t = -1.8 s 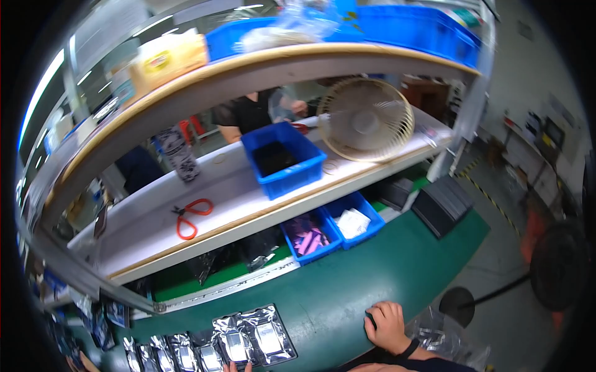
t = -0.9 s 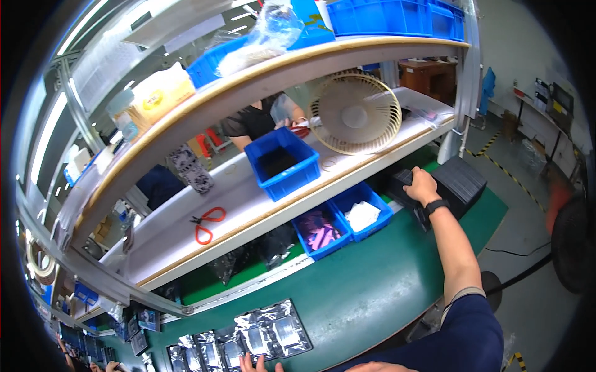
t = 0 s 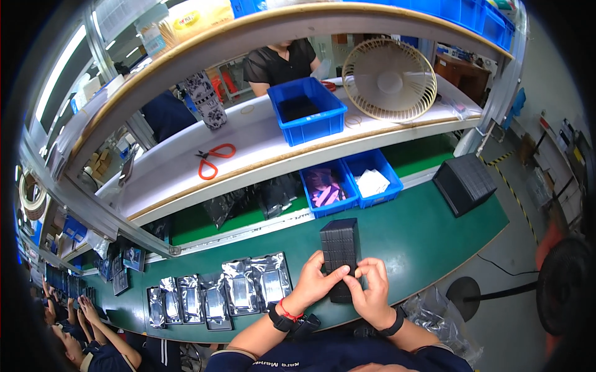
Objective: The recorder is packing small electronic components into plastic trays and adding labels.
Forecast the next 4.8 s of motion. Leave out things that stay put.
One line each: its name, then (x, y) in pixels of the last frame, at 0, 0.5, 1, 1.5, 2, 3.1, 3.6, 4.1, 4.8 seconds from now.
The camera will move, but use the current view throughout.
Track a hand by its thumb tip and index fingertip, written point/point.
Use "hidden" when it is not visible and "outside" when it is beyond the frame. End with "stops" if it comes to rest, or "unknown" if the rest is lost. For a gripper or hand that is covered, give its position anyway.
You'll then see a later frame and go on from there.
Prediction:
black plastic tray: hidden hidden hidden hidden (285, 247) (255, 272) (198, 296) stops
black plastic tray: hidden hidden hidden hidden (342, 256) (292, 278) (275, 271) stops
black plastic tray: (340, 256) (438, 198) (431, 208) stops
left hand: (347, 269)/(342, 259) (324, 254)/(323, 256) (331, 256)/(322, 266) (333, 262)/(322, 275) (328, 258)/(317, 273) (290, 305)/(281, 285) (306, 293)/(304, 279) (347, 264)/(337, 273) (330, 267)/(320, 273)
right hand: (349, 279)/(358, 276) (457, 199)/(451, 204) (336, 254)/(347, 253) (347, 254)/(355, 257) (418, 233)/(421, 235) (353, 262)/(361, 243) (384, 246)/(391, 233) (350, 269)/(354, 266) (406, 246)/(406, 249)

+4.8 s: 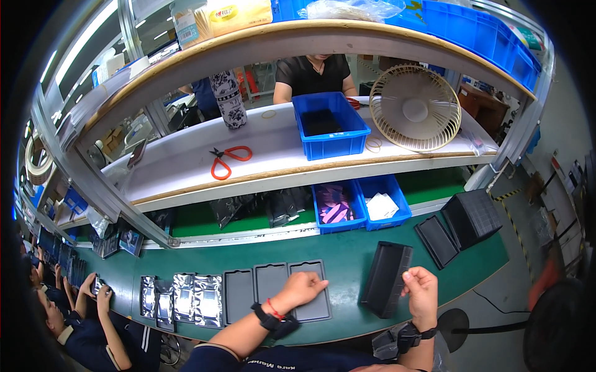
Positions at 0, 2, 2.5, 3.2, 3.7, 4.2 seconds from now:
black plastic tray: (309, 290) (267, 291) stops
black plastic tray: hidden (324, 285) (302, 284) stops
black plastic tray: hidden (410, 264) (411, 260) (363, 274) (386, 269) (386, 269)
black plastic tray: hidden hidden hidden hidden (346, 273) (431, 259)
left hand: (327, 283)/(316, 288) (358, 317)/(362, 294) (335, 320)/(343, 296) (376, 286)/(363, 287) (357, 275)/(347, 284) (377, 310)/(386, 287)
right hand: (405, 274)/(406, 276) (419, 266)/(429, 258) (430, 263)/(432, 256) (382, 285)/(382, 290) (414, 276)/(422, 269) (441, 274)/(448, 254)

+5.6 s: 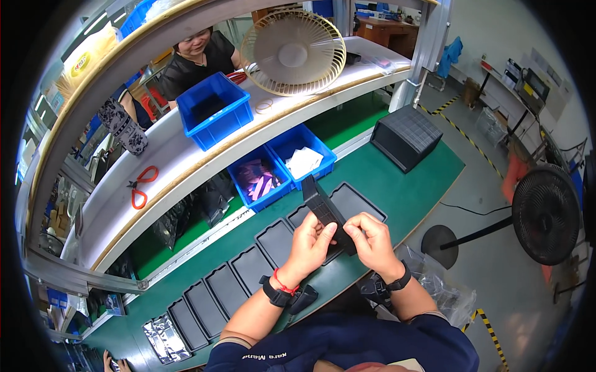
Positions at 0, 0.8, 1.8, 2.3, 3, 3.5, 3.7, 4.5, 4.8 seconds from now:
black plastic tray: (356, 205) (356, 205) (356, 205) (356, 205) (356, 205) (356, 205) (356, 205) (298, 250) (288, 257)
black plastic tray: hidden (401, 179) (313, 234) stops
black plastic tray: hidden hidden (399, 185) (384, 197) (345, 214) stops
black plastic tray: hidden hidden hidden hidden hidden (414, 179) (401, 186) (377, 190) (377, 190)
black plastic tray: (328, 216) (297, 228) (302, 234) (290, 245) (321, 232) (299, 242) (306, 242) (419, 180) (407, 182)
left hand: (332, 224)/(331, 212) (302, 230)/(301, 233) (311, 232)/(308, 240) (296, 244)/(288, 254) (336, 247)/(335, 248) (307, 243)/(302, 253) (308, 241)/(304, 251) (328, 285)/(328, 255) (316, 292)/(318, 265)
right hand: (351, 226)/(352, 226) (409, 163)/(406, 169) (415, 165)/(414, 176) (389, 201)/(395, 185) (337, 235)/(337, 237) (422, 158)/(420, 166) (409, 167)/(411, 164) (432, 190)/(435, 184) (417, 194)/(419, 178)

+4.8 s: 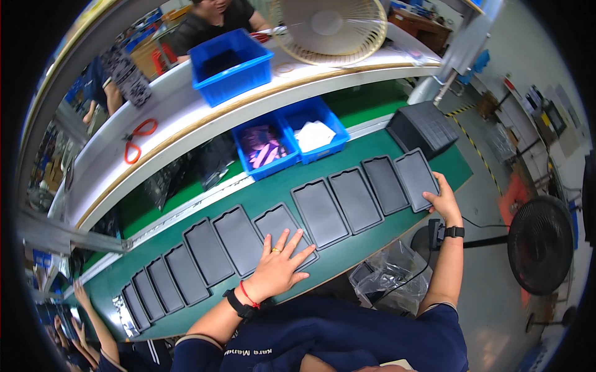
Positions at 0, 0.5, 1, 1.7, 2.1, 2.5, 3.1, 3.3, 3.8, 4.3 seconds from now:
bunch of pink-tabbed films: hidden hidden hidden hidden hidden (271, 150) (195, 255) (177, 284) (153, 335) (150, 312)
left hand: (307, 277)/(314, 248) (257, 278)/(236, 250) (191, 292)/(163, 286) (173, 299)/(144, 292) (163, 302)/(141, 300) (155, 301)/(135, 299) (194, 260)/(203, 239) (182, 284)/(184, 268) (153, 331)/(152, 321) (152, 315)/(148, 308)
right hand: (425, 194)/(429, 179) (368, 168)/(371, 143) (284, 159)/(261, 131) (286, 159)/(272, 136) (278, 166)/(265, 136) (276, 163)/(264, 141) (192, 249)/(187, 240) (176, 273)/(170, 262) (135, 286)/(133, 279) (150, 300)/(146, 294)

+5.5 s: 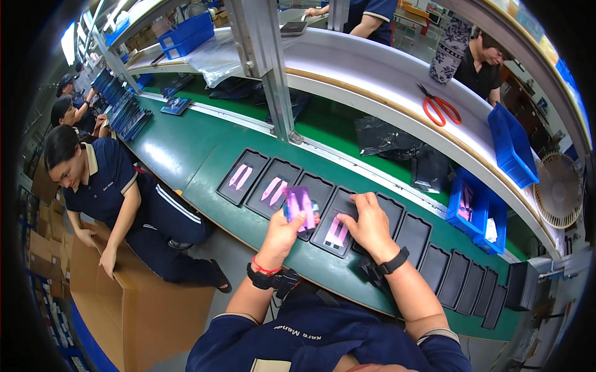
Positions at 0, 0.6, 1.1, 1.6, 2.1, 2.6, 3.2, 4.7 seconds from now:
bunch of pink-tabbed films: (300, 208) (366, 224) (403, 244) (430, 260) (449, 267) (457, 269) (458, 266) hidden
stack of white labels: hidden hidden hidden (490, 229) (490, 229) (490, 229) (490, 229) (465, 235)
left hand: (304, 212)/(309, 206) (369, 231)/(372, 222) (402, 253)/(406, 244) (427, 268)/(431, 261) (445, 276)/(449, 272) (453, 276)/(457, 273) (460, 271)/(459, 272) (446, 239)/(447, 231)
right hand: (341, 219)/(351, 206) (383, 231)/(392, 226) (414, 253)/(419, 253) (440, 269)/(442, 271) (460, 279)/(462, 279) (471, 281)/(471, 282) (488, 292)/(487, 293) (468, 237)/(472, 232)

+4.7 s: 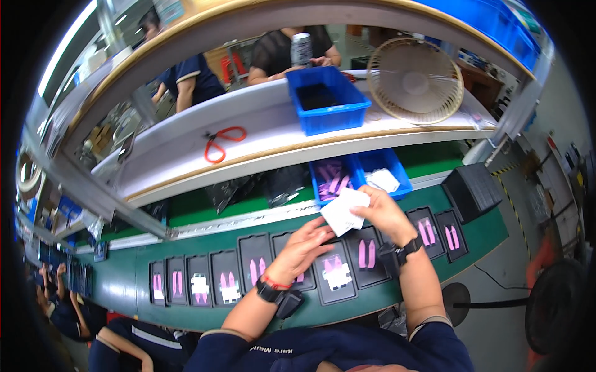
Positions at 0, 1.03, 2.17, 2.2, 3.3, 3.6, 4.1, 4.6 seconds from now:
stack of white labels: (345, 211) (184, 316) (199, 300) (199, 300) (202, 289) (201, 287) (228, 270) (260, 265)
left hand: (320, 232)/(327, 220) (180, 315)/(179, 307) (191, 302)/(197, 290) (190, 302)/(197, 290) (207, 290)/(202, 282) (207, 286)/(203, 279) (234, 270)/(234, 259) (266, 266)/(265, 255)
right hand: (352, 209)/(354, 201) (163, 270)/(166, 262) (203, 289)/(211, 286) (203, 289)/(210, 285) (214, 282)/(211, 277) (239, 274)/(239, 264) (269, 256)/(268, 243) (299, 254)/(303, 241)

